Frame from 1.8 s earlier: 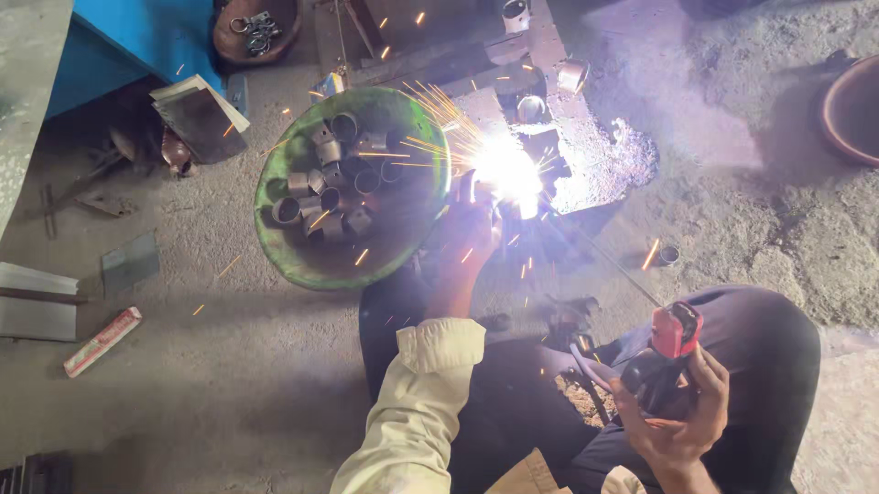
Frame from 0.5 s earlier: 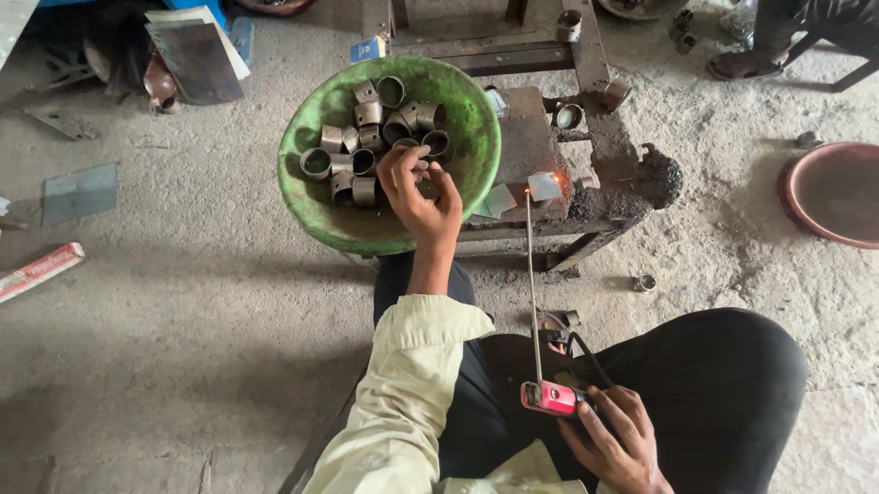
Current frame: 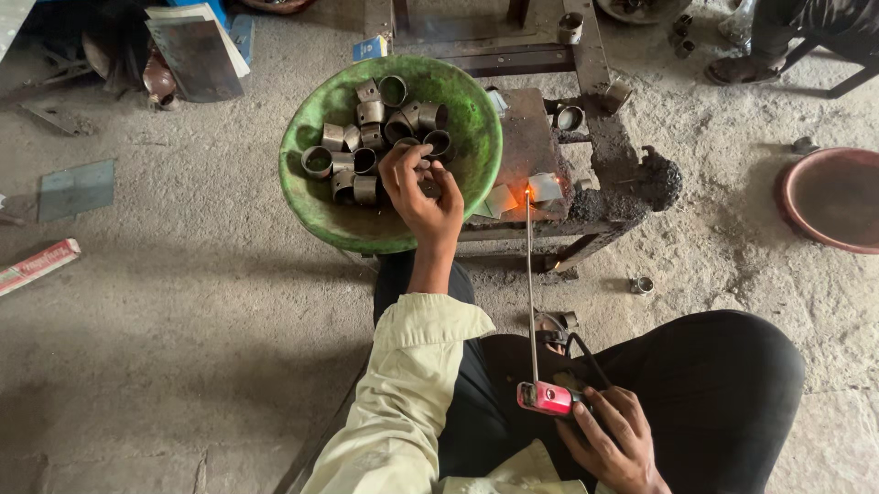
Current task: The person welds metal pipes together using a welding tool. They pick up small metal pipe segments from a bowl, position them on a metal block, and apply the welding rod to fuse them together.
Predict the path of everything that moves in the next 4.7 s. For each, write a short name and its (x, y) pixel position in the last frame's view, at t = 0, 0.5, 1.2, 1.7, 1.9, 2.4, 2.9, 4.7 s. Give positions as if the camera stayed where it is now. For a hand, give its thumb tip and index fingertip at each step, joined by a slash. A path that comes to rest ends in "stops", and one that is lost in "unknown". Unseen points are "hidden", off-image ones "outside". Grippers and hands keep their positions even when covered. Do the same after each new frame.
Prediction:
red and black electrode holder with welding rod: (554, 399) (553, 392) (552, 398) (557, 392) (555, 391) (554, 394) (556, 391) (804, 439)
left hand: (434, 165)/(427, 145) (435, 163)/(426, 141) (438, 162)/(432, 143) (439, 165)/(433, 144) (440, 166)/(433, 144) (437, 165)/(432, 145) (440, 167)/(435, 144) (448, 198)/(426, 181)
right hand: (558, 420)/(576, 405) (563, 409)/(577, 397) (561, 414)/(577, 404) (562, 411)/(578, 398) (562, 409)/(578, 396) (559, 412)/(577, 400) (563, 411)/(579, 395) (857, 440)/(846, 419)

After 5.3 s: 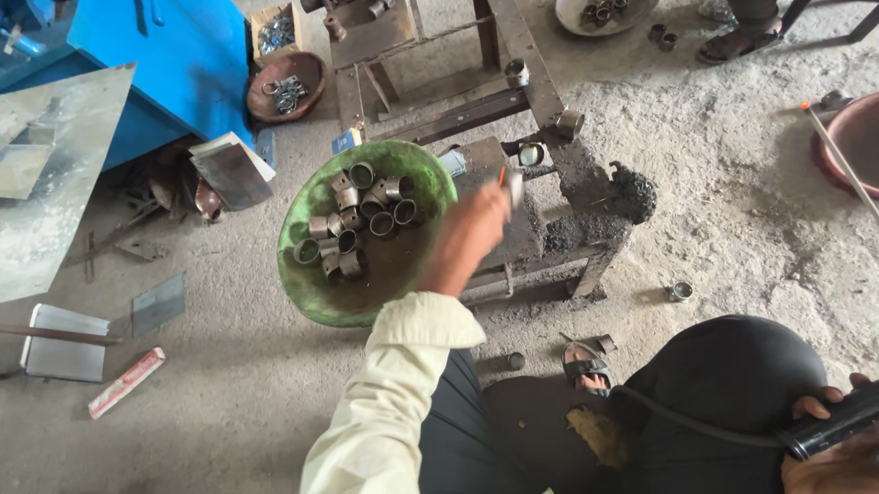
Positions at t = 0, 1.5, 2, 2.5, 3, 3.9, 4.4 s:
red and black electrode holder with welding rod: (845, 423) (830, 412) (830, 414) (816, 400) (713, 341) (654, 349) (660, 349)
short metal pipe segment: hidden (509, 223) (495, 225) stops
small square metal plate: hidden (482, 241) (503, 212) (501, 219) stops
left hand: (507, 229)/(506, 224) (479, 257)/(469, 234) (504, 229)/(480, 206) (502, 231)/(479, 209) stops
right hand: outside/(874, 402) outside/(856, 399) outside/(849, 401) (878, 424)/(852, 382) (653, 369)/(736, 353) (612, 380)/(686, 347) (617, 380)/(693, 350)

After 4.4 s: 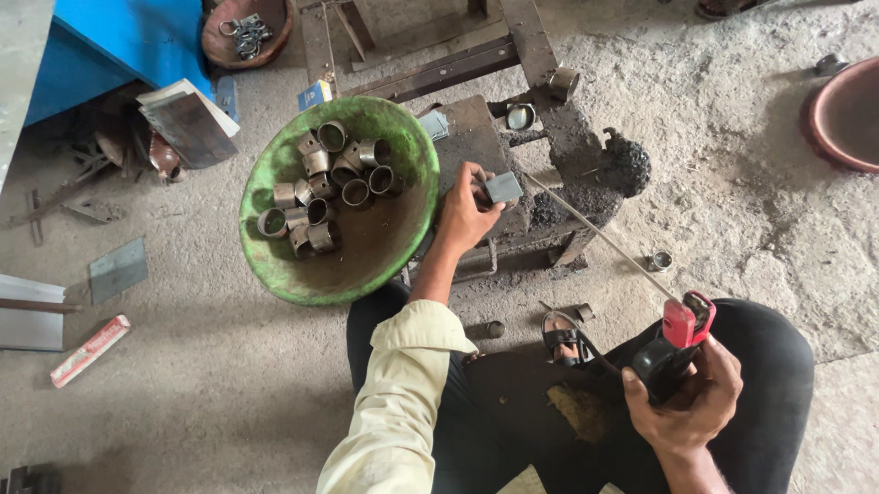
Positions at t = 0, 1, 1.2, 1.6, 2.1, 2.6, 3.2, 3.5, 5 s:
left hand: (502, 204)/(482, 178) (504, 203)/(492, 179) (505, 204)/(491, 179) (505, 208)/(503, 194) stops

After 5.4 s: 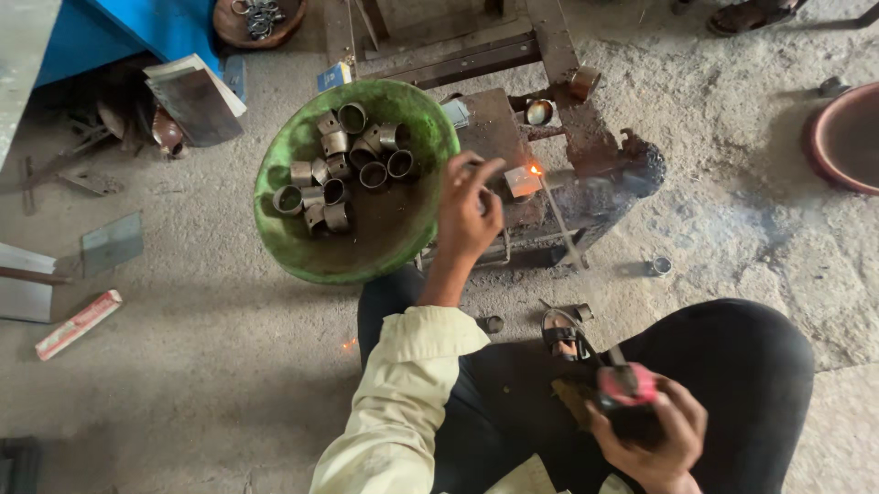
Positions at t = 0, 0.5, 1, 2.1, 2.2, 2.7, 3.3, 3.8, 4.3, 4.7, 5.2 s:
red and black electrode holder with welding rod: (629, 392) (552, 389) (547, 388) (580, 397) (605, 396) (700, 360) (737, 345) (763, 351) (765, 349) (756, 347) (761, 340)
short metal pipe segment: (523, 191) (523, 191) (523, 191) (523, 191) (523, 191) (523, 191) (523, 191) (535, 181) (531, 54) hidden hidden
small square metal plate: (522, 180) (522, 180) (522, 180) (522, 180) (522, 180) (522, 180) (522, 180) (537, 173) (534, 44) hidden hidden
short metal pipe segment: (336, 217) (336, 217) (336, 217) (336, 217) (336, 217) (372, 215) (416, 213) (542, 211) (547, 193) (524, 215) (527, 193)
left hand: (486, 191)/(495, 163) (407, 179)/(402, 158) (409, 182)/(407, 163) (401, 179)/(394, 155) (406, 182)/(401, 159) (384, 215)/(343, 200) (405, 211)/(387, 199) (543, 208)/(549, 203) (525, 191)/(535, 193) (511, 194)/(521, 199) (501, 210)/(490, 188)
right hand: (598, 407)/(663, 396) (556, 407)/(571, 397) (553, 408)/(565, 398) (571, 411)/(602, 404) (583, 406)/(639, 403) (658, 360)/(740, 356) (666, 367)/(761, 369) (688, 375)/(781, 376) (689, 375)/(779, 375) (682, 375)/(773, 372) (686, 371)/(776, 366)

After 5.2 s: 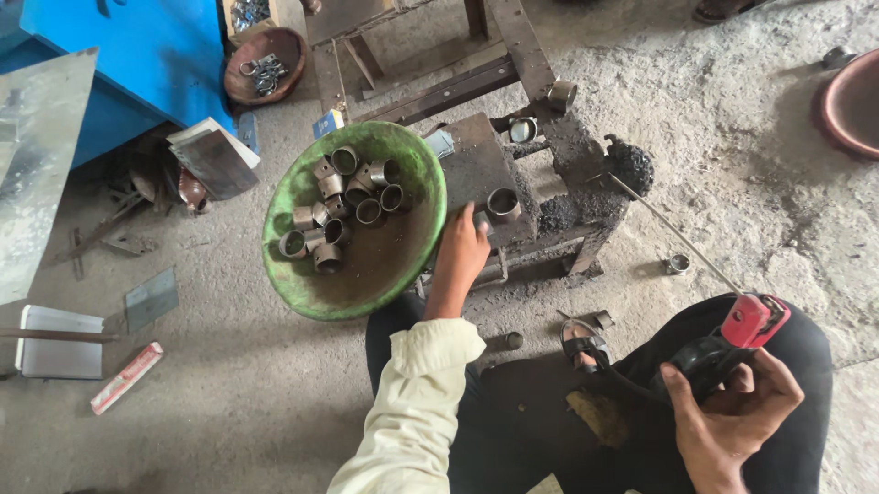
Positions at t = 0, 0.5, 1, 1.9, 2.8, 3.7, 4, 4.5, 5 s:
red and black electrode holder with welding rod: (739, 333) (734, 333) (726, 334) (700, 305) (668, 317) (652, 340) stops
small square metal plate: (482, 222) (491, 227) (496, 196) (499, 205) stops
left hand: (482, 224)/(470, 204) (501, 242)/(472, 211) (507, 208)/(479, 182) (497, 222)/(474, 192) (498, 224)/(490, 205) (496, 228)/(494, 212) stops
right hand: (668, 370)/(756, 359) (667, 367)/(752, 357) (658, 371)/(739, 361) (636, 340)/(718, 328) (619, 352)/(700, 325) (614, 372)/(687, 340) stops

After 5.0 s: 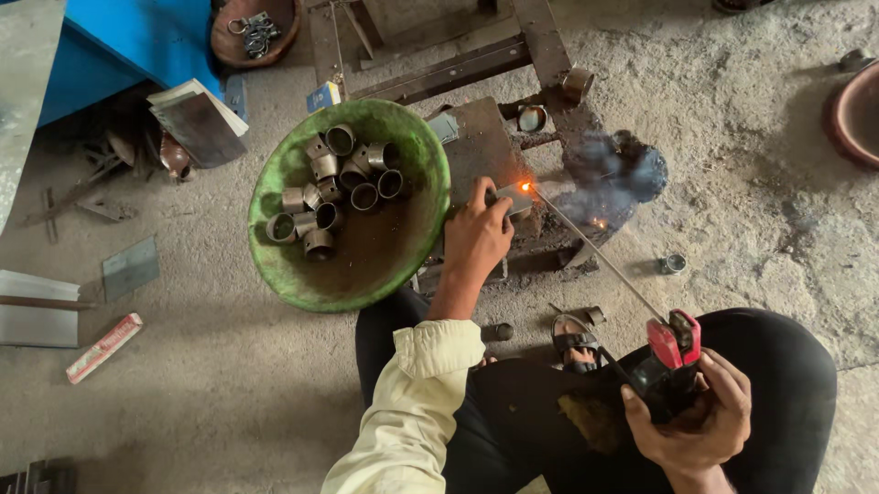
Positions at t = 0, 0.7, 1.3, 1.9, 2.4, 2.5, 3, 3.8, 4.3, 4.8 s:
red and black electrode holder with welding rod: (672, 355) (677, 358) (673, 356) (674, 354) (661, 392) (626, 404) (535, 406) (532, 398) (534, 413) (536, 400)
left hand: (506, 220)/(506, 206) (506, 218)/(506, 207) (508, 220)/(508, 207) (506, 221)/(505, 207) (504, 220)/(507, 194) (487, 203)/(488, 181) (369, 185)/(340, 175) (372, 186)/(346, 173) stops
right hand: (629, 386)/(712, 358) (632, 385)/(717, 359) (631, 385)/(712, 358) (635, 383)/(712, 359) (612, 416)/(706, 410) (596, 418)/(667, 411) (544, 421)/(555, 418) (545, 419)/(551, 411) (545, 430)/(552, 426) (544, 422)/(554, 411)

